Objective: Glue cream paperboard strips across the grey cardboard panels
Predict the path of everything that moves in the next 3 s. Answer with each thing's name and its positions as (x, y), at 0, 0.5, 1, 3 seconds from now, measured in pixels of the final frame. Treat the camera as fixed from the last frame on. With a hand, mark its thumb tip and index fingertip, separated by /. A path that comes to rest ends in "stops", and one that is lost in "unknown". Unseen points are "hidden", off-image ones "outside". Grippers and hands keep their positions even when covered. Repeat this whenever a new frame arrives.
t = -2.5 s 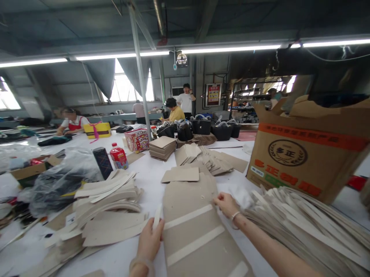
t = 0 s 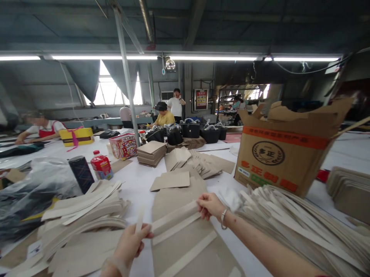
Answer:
narrow cream paperboard strip: (175, 215) (175, 200) stops
narrow cream paperboard strip: (139, 222) (146, 211) stops
left hand: (152, 222)/(150, 229) (154, 208)/(154, 215) (153, 206)/(153, 213) (152, 206)/(152, 211)
right hand: (196, 200)/(199, 203) (196, 191)/(198, 193) stops

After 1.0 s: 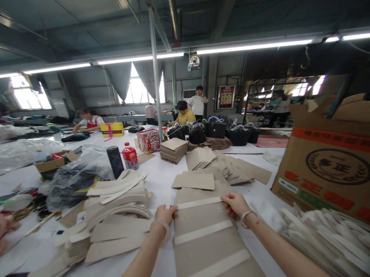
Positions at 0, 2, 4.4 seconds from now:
narrow cream paperboard strip: (168, 203) (167, 204) outside
left hand: (174, 204)/(174, 211) (174, 203)/(173, 208) outside/(146, 264)
right hand: (221, 197)/(225, 201) (220, 197)/(223, 202) (312, 255)/(312, 250)

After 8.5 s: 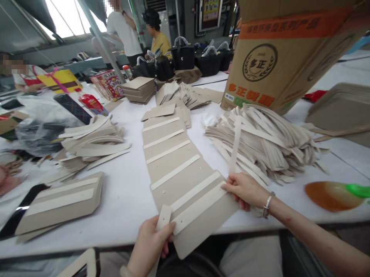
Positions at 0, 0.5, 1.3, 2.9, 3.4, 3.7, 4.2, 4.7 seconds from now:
wide cream paperboard strip: (199, 207) (200, 207) (202, 204) (209, 204) stops
wide cream paperboard strip: (162, 225) (163, 224) hidden (180, 185) (179, 184) (180, 184) (179, 181) (179, 181)
left hand: (175, 220)/(171, 231) (173, 222)/(171, 230) (174, 232)/(179, 220) unknown
right hand: (221, 185)/(230, 190) (223, 185)/(229, 190) (224, 185)/(227, 187) (203, 163)/(206, 168) (203, 162)/(206, 167) (203, 163)/(206, 167) (201, 163)/(207, 168) (200, 163)/(207, 168)

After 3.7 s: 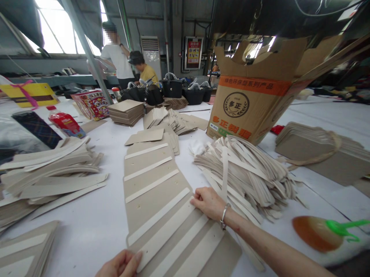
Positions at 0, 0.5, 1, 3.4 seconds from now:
wide cream paperboard strip: (166, 233) (172, 227) (173, 226) hidden

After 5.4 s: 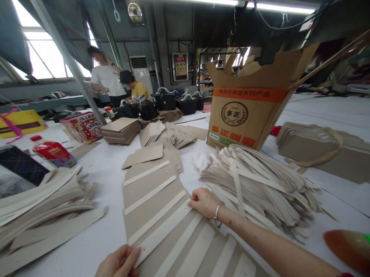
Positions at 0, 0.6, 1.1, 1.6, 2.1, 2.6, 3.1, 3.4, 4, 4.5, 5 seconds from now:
wide cream paperboard strip: (164, 231) (165, 229) (166, 227) (167, 225) (168, 225) (168, 225) (167, 225) (168, 226) (171, 223) (167, 229) (167, 229)
right hand: (191, 203)/(194, 206) (191, 201)/(194, 206) (188, 201)/(194, 208) (187, 202)/(195, 208) (187, 202)/(194, 208) (186, 202)/(194, 208) (187, 202)/(194, 208) (187, 202)/(193, 206) (187, 202)/(195, 205) (182, 197)/(188, 203) (142, 206)/(144, 194)

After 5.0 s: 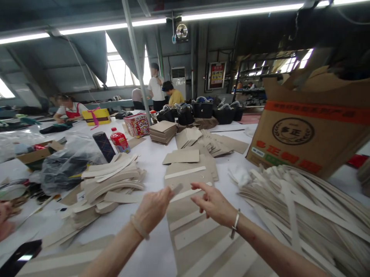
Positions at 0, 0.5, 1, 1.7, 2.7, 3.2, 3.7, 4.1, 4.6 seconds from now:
wide cream paperboard strip: (173, 192) (196, 225) (196, 216) (193, 204) (196, 204) (196, 204) (196, 203) (193, 204) (193, 203)
wide cream paperboard strip: hidden (185, 217) (166, 219) (166, 208) (170, 207) (169, 206) (169, 206) (165, 208) (164, 208)
left hand: (169, 195)/(167, 200) (196, 240)/(194, 227) (176, 222)/(174, 229) (174, 208)/(169, 221) (176, 208)/(171, 221) unknown
right hand: (193, 199)/(191, 190) (199, 212)/(203, 218) (218, 205)/(221, 205) (215, 193)/(217, 196) (216, 192)/(218, 196) unknown

